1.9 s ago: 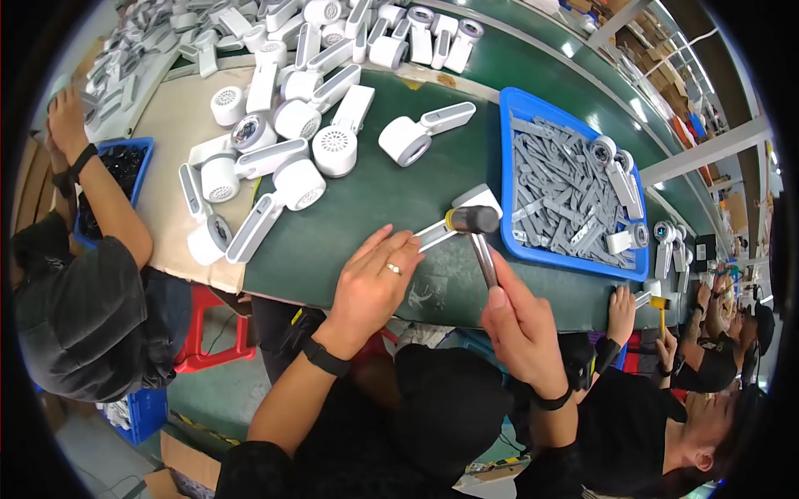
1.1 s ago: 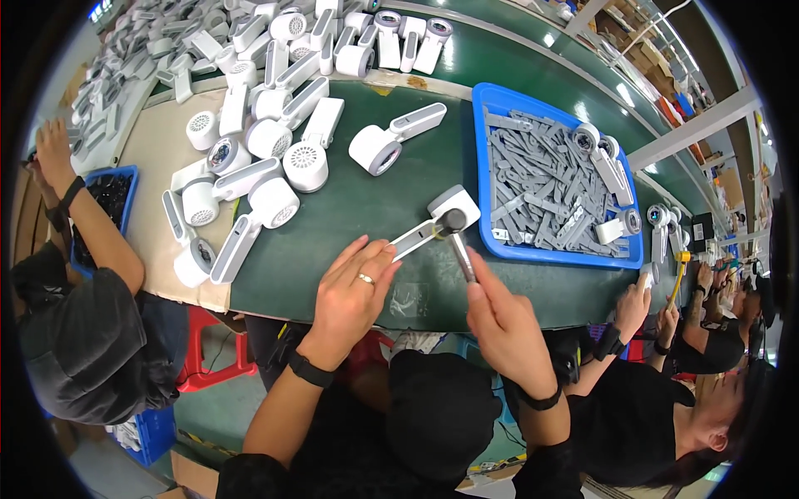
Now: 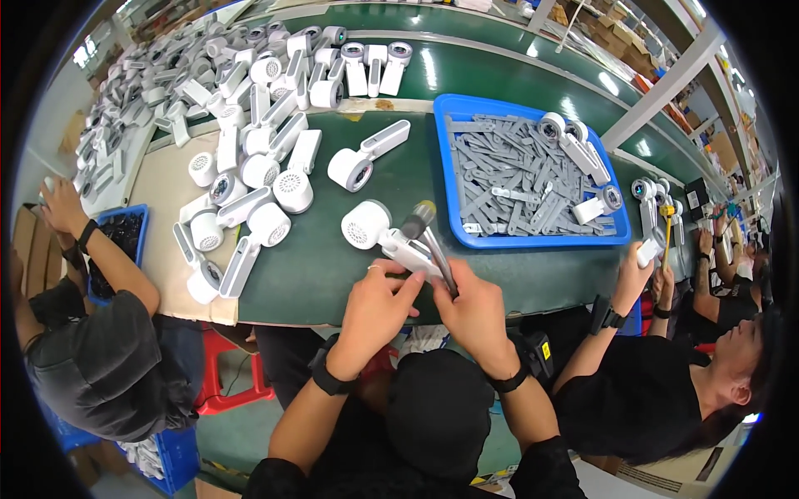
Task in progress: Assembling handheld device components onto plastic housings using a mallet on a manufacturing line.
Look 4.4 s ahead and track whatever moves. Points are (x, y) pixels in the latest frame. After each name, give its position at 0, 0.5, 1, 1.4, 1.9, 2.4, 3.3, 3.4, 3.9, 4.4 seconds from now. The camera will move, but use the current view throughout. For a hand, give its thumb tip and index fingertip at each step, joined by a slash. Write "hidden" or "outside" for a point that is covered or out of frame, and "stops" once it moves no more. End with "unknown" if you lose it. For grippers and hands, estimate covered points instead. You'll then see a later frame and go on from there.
mallet with yellow and black head: (436, 253) (518, 257) (526, 262) (525, 256) (545, 250) (545, 252) (484, 256) (483, 253) (474, 251) (470, 248)
white handheld fan housing: (391, 242) (400, 238) (411, 241) (411, 241) (411, 241) (411, 241) (408, 264) (410, 263) (418, 266) (420, 265)
gray plastic cover strip: hidden hidden hidden (463, 172) (471, 223) (484, 257) (433, 271) stops
left hand: (415, 275)/(401, 276) (400, 263)/(400, 215) (453, 185)/(456, 169) (462, 184)/(450, 168) (489, 201)/(493, 190) (433, 242)/(439, 207) (415, 282)/(415, 251) (416, 282)/(415, 254) (411, 282)/(410, 260) (420, 283)/(417, 256)
right hand: (432, 283)/(443, 261) (497, 269)/(487, 259) (505, 275)/(496, 266) (506, 269)/(496, 261) (516, 263)/(511, 242) (510, 273)/(516, 266) (462, 281)/(461, 276) (464, 281)/(461, 276) (461, 277)/(455, 270) (456, 270)/(450, 275)

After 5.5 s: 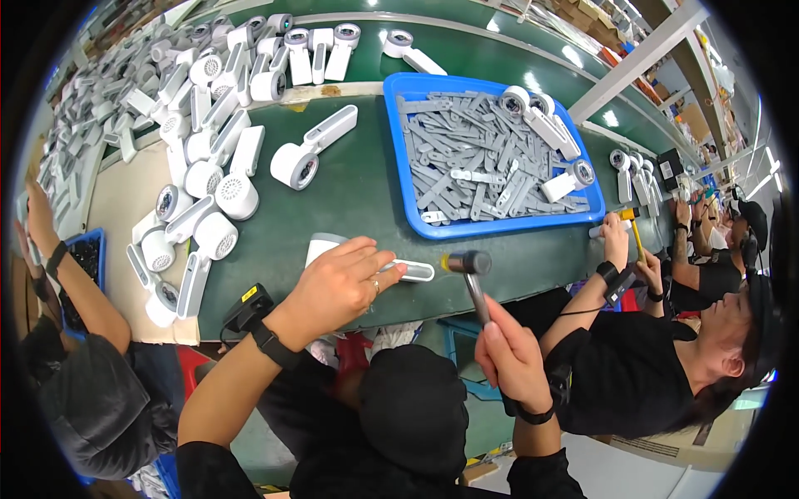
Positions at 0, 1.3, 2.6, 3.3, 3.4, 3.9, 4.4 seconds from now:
mallet with yellow and black head: (477, 294) (431, 252) (392, 250) (379, 253) (372, 261) (374, 258) (421, 243)
white handheld fan housing: (371, 262) (384, 263) (346, 229) (335, 236) (336, 235) (344, 232) (351, 230)
left hand: (386, 278)/(399, 266) (391, 278)/(399, 266) (344, 264)/(327, 244) (347, 259)/(331, 252) (346, 259)/(331, 251) (347, 257)/(332, 247) (351, 266)/(337, 256)
right hand: (486, 328)/(475, 291) (409, 286)/(420, 263) (413, 278)/(394, 261) (398, 283)/(381, 262) (393, 279)/(378, 259) (398, 279)/(383, 263) (437, 272)/(415, 255)

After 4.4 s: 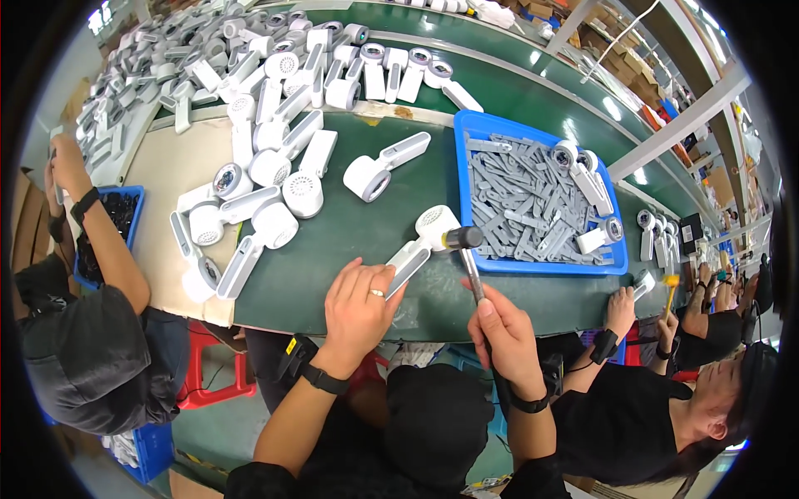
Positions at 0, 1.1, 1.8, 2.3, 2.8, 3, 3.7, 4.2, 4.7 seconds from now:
mallet with yellow and black head: (473, 273) (506, 267) (488, 270) (484, 274) (485, 285) (473, 278) (529, 268) (542, 276) (558, 282)
white handheld fan housing: (418, 249) (415, 226) (319, 52) hidden hidden hidden hidden hidden hidden
white handheld fan housing: (579, 173) (579, 173) (579, 173) (579, 173) (579, 179) (570, 169) (397, 277) (402, 286) (402, 286)
left hand: (401, 282)/(393, 271) (379, 259)/(383, 238) (333, 58)/(309, 59) (442, 98)/(439, 87) (558, 167)/(569, 143) (561, 160)/(571, 136) (371, 285)/(368, 234) (385, 288)/(382, 225) (520, 224)/(520, 205)
right hand: (484, 301)/(464, 283) (512, 286)/(490, 269) (491, 290)/(475, 270) (476, 292)/(472, 291) (473, 301)/(477, 306) (468, 295)/(474, 300) (513, 284)/(508, 291) (525, 288)/(522, 293) (543, 287)/(535, 289)

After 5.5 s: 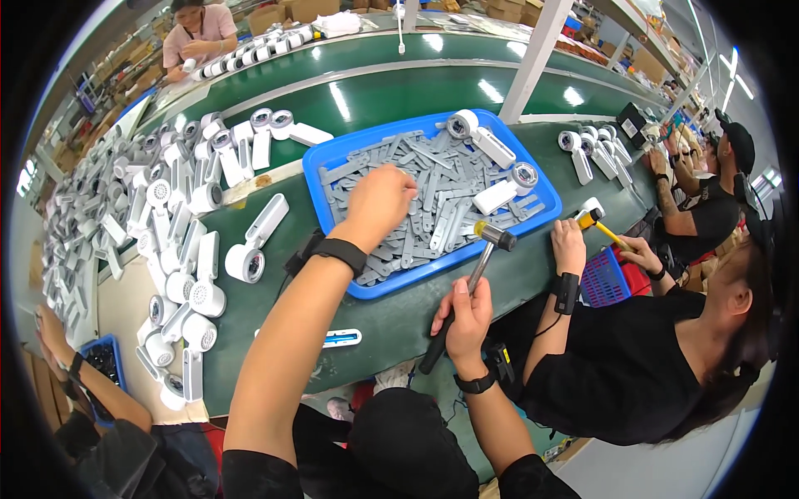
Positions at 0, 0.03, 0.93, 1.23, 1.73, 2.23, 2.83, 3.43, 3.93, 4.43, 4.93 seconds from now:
mallet with yellow and black head: (481, 267) (481, 266) (476, 266) (476, 264) (470, 256) (402, 288) (378, 290) (368, 297) (368, 298) (364, 299) (402, 322)
gray plastic cover strip: hidden hidden hidden (415, 223) (389, 248) (355, 324) (333, 332) (336, 335) (336, 337) (343, 335) (347, 335)
left hand: (406, 190)/(403, 185) (414, 194)/(410, 189) (404, 190)/(394, 192) (410, 219)/(391, 216) (358, 252)/(360, 255) (306, 331)/(294, 306) (324, 346)/(303, 323) (324, 349)/(309, 333) (324, 350)/(311, 335) (327, 351)/(317, 327) (335, 347)/(337, 335)
right hand: (461, 281)/(455, 287) (461, 281)/(455, 287) (456, 282)/(452, 286) (455, 279)/(451, 284) (457, 270)/(446, 271) (385, 319)/(388, 321) (364, 319)/(369, 322) (362, 328)/(362, 326) (359, 325)/(357, 328) (354, 323)/(355, 326) (411, 339)/(400, 317)

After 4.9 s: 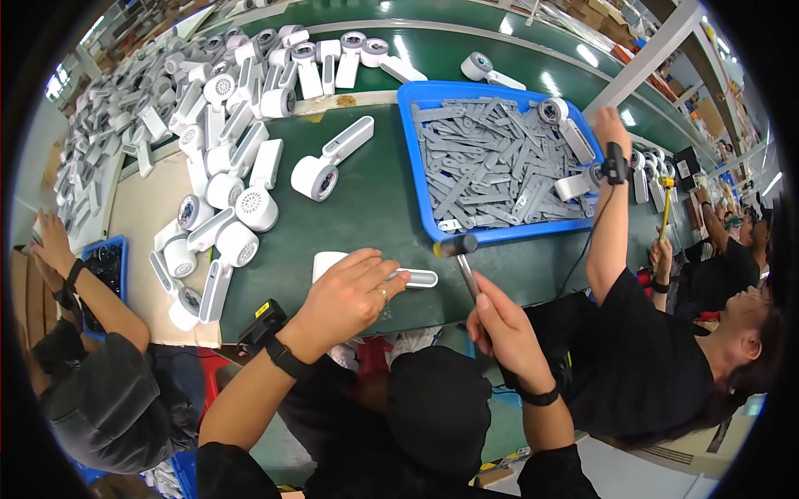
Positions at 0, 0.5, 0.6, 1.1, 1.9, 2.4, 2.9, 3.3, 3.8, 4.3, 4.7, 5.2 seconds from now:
mallet with yellow and black head: (469, 278) (470, 297) (477, 295) (484, 276) (480, 252) (406, 259) (409, 253) (422, 256) (406, 260) (468, 243) (423, 246) (441, 246)
white handheld fan housing: (377, 273) (376, 274) (377, 273) (377, 271) (383, 230) (382, 232) (382, 234) (383, 231) (380, 233) (382, 227) (384, 231) (376, 260)
gray plastic cover strip: (413, 278) (413, 278) (414, 277) (409, 277) (370, 253) (363, 253) (362, 258) (365, 258) (365, 259) (366, 252) hidden hidden
left hand: (395, 289)/(403, 277) (397, 289)/(402, 277) (397, 288)/(403, 276) (393, 284)/(403, 273) (365, 284)/(356, 259) (359, 278)/(356, 260) (362, 276)/(334, 255) (369, 266)/(354, 248) (367, 265)/(357, 251) (369, 263)/(355, 248) (391, 258)/(364, 244) (336, 243)/(331, 228)
right hand: (478, 298)/(465, 274) (477, 325)/(470, 289) (480, 324)/(475, 287) (486, 300)/(473, 273) (490, 274)/(473, 246) (425, 288)/(409, 257) (425, 281)/(412, 254) (436, 282)/(422, 252) (421, 291)/(408, 259) (452, 284)/(446, 255) (410, 278)/(416, 264) (436, 288)/(434, 247)

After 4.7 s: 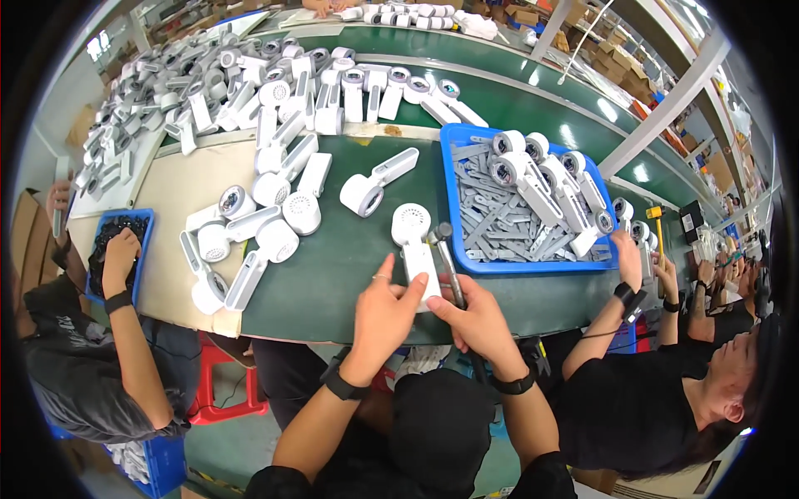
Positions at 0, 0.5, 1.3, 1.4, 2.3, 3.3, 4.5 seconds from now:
mallet with yellow and black head: (451, 269) (466, 272) (542, 278) (543, 276) (489, 272) (471, 282) (466, 270)
white handheld fan housing: (416, 252) (406, 277) (413, 282) (413, 282) (408, 277) (410, 280) (414, 284)
gray plastic cover strip: hidden hidden hidden (487, 228) (434, 284) (429, 291) (433, 291)
left hand: (421, 276)/(395, 261) (381, 252)/(375, 239) (483, 234)/(479, 226) (483, 232)/(480, 226) (408, 296)/(412, 257) (411, 294)/(411, 274) (421, 297)/(430, 278)
right hand: (436, 296)/(441, 286) (457, 309)/(459, 272) (520, 286)/(510, 278) (522, 284)/(511, 276) (465, 291)/(462, 286) (455, 301)/(455, 298) (452, 290)/(441, 289)

